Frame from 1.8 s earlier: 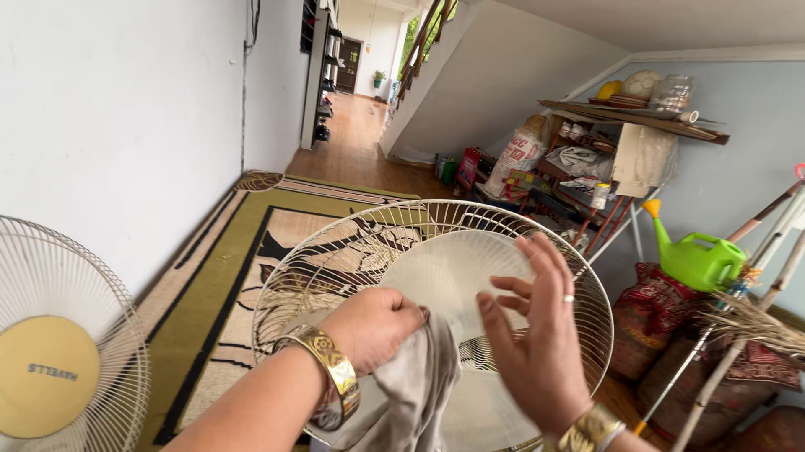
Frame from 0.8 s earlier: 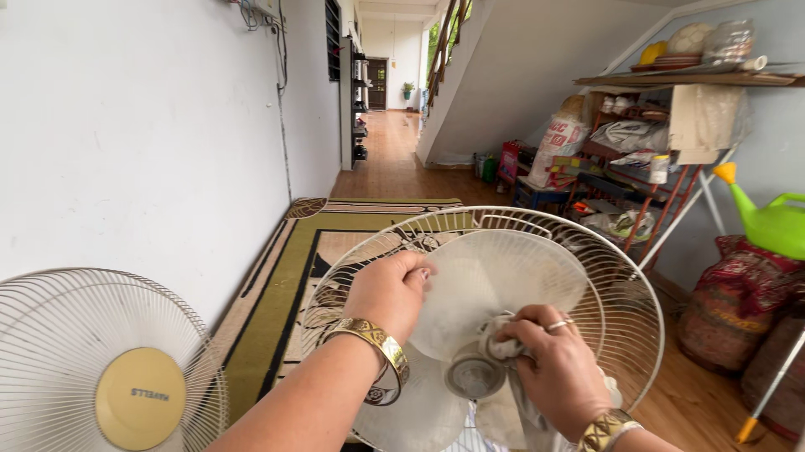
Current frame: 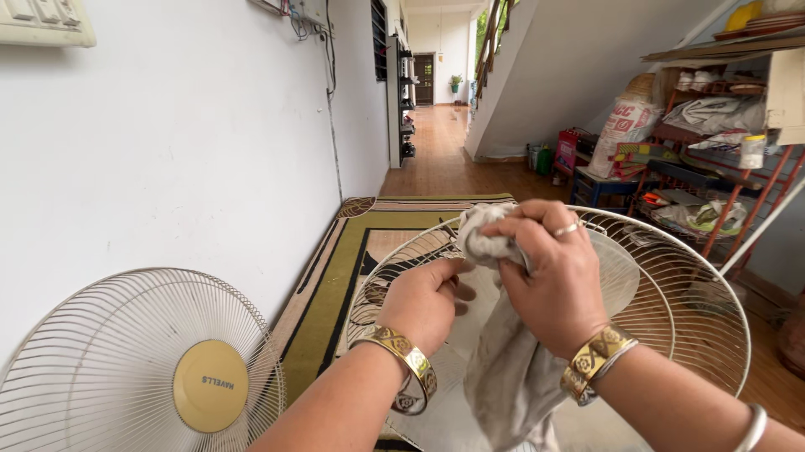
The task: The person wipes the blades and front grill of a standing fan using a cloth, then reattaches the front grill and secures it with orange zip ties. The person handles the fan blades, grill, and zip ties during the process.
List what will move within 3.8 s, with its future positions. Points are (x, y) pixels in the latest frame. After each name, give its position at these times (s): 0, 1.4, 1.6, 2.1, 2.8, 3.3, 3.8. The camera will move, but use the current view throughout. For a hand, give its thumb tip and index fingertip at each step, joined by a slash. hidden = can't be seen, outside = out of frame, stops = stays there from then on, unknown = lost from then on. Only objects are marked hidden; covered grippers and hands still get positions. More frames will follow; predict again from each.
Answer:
grey cleaning cloth: (503, 345) (474, 397) (456, 400) (510, 382) (550, 364) (558, 386) (564, 372)
white three-blade fan: (566, 345) (532, 340) (549, 336) (528, 344) (512, 344) (514, 359) (508, 367)
left hand: (446, 279)/(472, 270) (428, 294)/(451, 289) (429, 289)/(445, 285) (430, 281)/(426, 255) (426, 256)/(433, 246) (476, 258)/(458, 252) (492, 254)/(486, 251)
right hand: (506, 265)/(497, 235) (485, 410)/(452, 389) (471, 349)/(444, 320) (513, 350)/(495, 314) (566, 306)/(559, 264) (568, 314)/(555, 278) (564, 289)/(546, 236)

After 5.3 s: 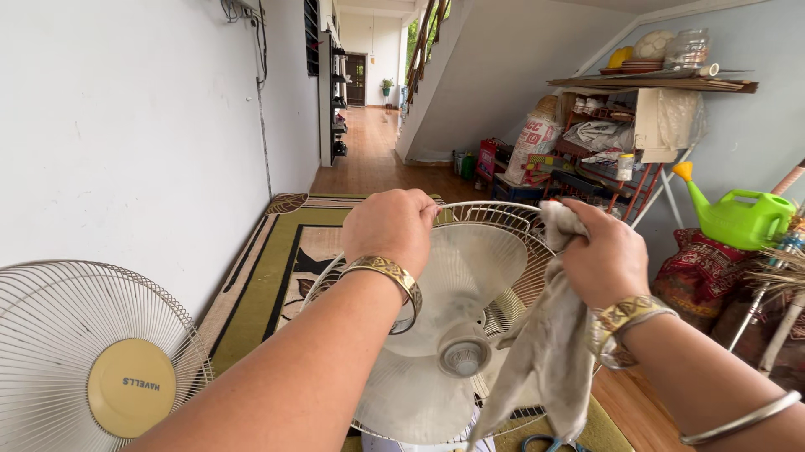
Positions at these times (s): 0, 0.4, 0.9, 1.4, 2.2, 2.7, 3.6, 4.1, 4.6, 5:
grey cleaning cloth: (551, 333) (448, 311) (575, 320) (465, 303) (439, 313) (448, 385) outside outside outside outside
white three-blade fan: (463, 339) (471, 341) (457, 336) (469, 352) (441, 331) (443, 318) (471, 335) (475, 351) (473, 352) (480, 340)
left hand: (433, 207)/(428, 216) (434, 208)/(429, 216) (437, 205)/(429, 215) (443, 207)/(438, 213) (322, 292)/(329, 287) (320, 291)/(318, 289) (306, 378)/(315, 380) (299, 407)/(305, 412) (301, 428)/(270, 411) (321, 365)/(281, 325)
right hand: (580, 238)/(565, 196) (492, 227)/(454, 183) (586, 237)/(573, 198) (506, 227)/(472, 179) (446, 227)/(412, 186) (474, 299)/(445, 270) (565, 390)/(561, 398) (569, 404)/(571, 398) (504, 439)/(513, 440) (427, 410)/(437, 389)

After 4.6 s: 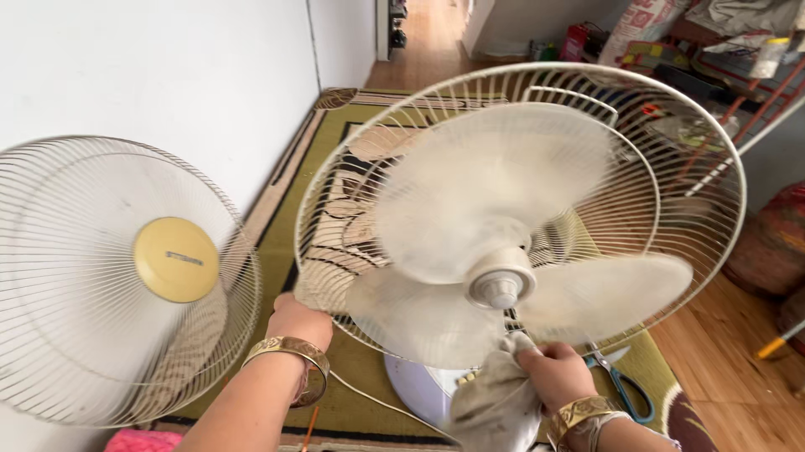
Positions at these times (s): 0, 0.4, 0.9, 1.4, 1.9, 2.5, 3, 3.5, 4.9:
grey cleaning cloth: (494, 402) (409, 375) (428, 330) (375, 295) (453, 258) (454, 279) (364, 288) (456, 266) (662, 327)
white three-blade fan: (497, 264) (504, 243) (509, 236) (510, 254) (498, 256) (511, 257) (524, 246) (506, 255) (499, 265)
left hand: (312, 316)/(285, 298) (318, 255)/(277, 211) (366, 216)/(356, 174) (349, 183)/(357, 175) (361, 187)/(364, 179) (368, 178)/(375, 180) (365, 176)/(364, 179) (346, 194)/(341, 186) (535, 196)/(519, 169)
right hand: (519, 352)/(528, 354) (426, 313)/(441, 292) (447, 260)/(450, 231) (388, 234)/(393, 197) (489, 152)/(504, 114) (502, 167)/(497, 125) (398, 190)/(370, 140) (481, 201)/(483, 162) (692, 285)/(743, 276)

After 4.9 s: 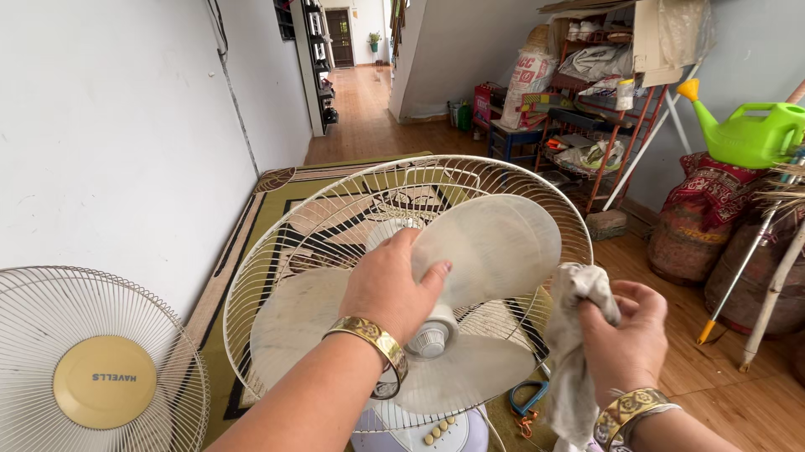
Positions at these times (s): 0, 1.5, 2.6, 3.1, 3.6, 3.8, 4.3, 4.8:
grey cleaning cloth: (572, 345) outside outside stops
white three-blade fan: (430, 320) (422, 332) (422, 332) (422, 332) (422, 332) (422, 332) (418, 341) (415, 329)
white power cord: outside outside outside outside (179, 404) (154, 342) (226, 436) outside
left hand: (435, 261)/(420, 239) (408, 392)/(403, 370) outside outside (136, 410)/(132, 416) (126, 351)/(111, 384) (208, 427)/(200, 432) outside
right hand: (583, 304)/(618, 288) (571, 402)/(566, 386) outside (397, 401)/(387, 390) (336, 261)/(316, 249) (347, 221)/(332, 186) (360, 207)/(355, 193) (539, 266)/(561, 232)

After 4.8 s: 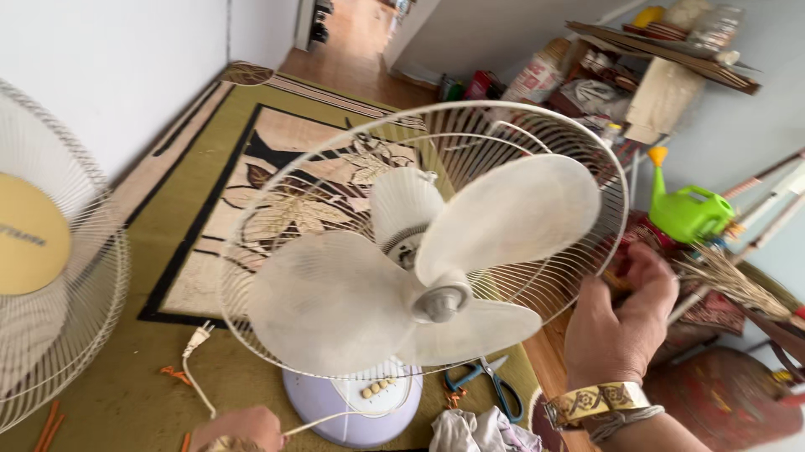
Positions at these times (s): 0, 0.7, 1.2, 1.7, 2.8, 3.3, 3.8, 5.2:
white power cord: (308, 427) (547, 404) (567, 185) (541, 18) (209, 155) (311, 230) (174, 326) (174, 326)
left hand: (279, 441)/(269, 441) (542, 417)/(522, 416) (420, 219)/(412, 246) (494, 5)/(456, 13) (139, 180)/(143, 187) (315, 248)/(298, 250) (292, 176)/(263, 187) (604, 217)/(590, 161)
right hand: (592, 275)/(627, 251) (532, 375)/(520, 380) (656, 187)/(636, 188) (549, 64)/(539, 68) (403, 99)/(397, 92) (486, 105)/(477, 103) (576, 88)/(555, 122) outside/(756, 335)

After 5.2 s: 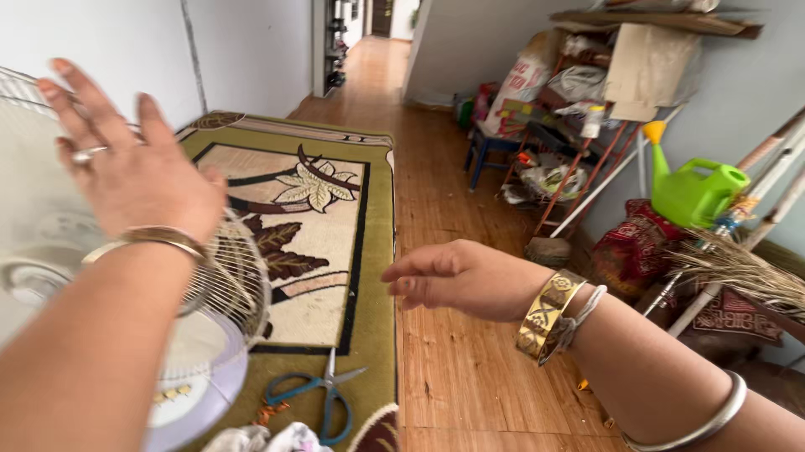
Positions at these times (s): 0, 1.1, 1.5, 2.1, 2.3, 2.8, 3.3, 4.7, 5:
white power cord: (116, 346) (116, 346) (192, 115) (164, 99) (144, 53) outside outside outside outside
left hand: (211, 169)/(139, 107) (211, 136)/(180, 97) (246, 133)/(226, 135) (227, 118)/(183, 121) (171, 78)/(146, 99) (147, 20)/outside (259, 50)/(248, 34) outside outside
right hand: (402, 290)/(382, 283) (374, 201)/(358, 210) (259, 187)/(244, 206) (162, 98)/(146, 122) (164, 66)/(148, 74) (195, 68)/(189, 92) outside (253, 79)/(257, 101) (236, 19)/(225, 22)

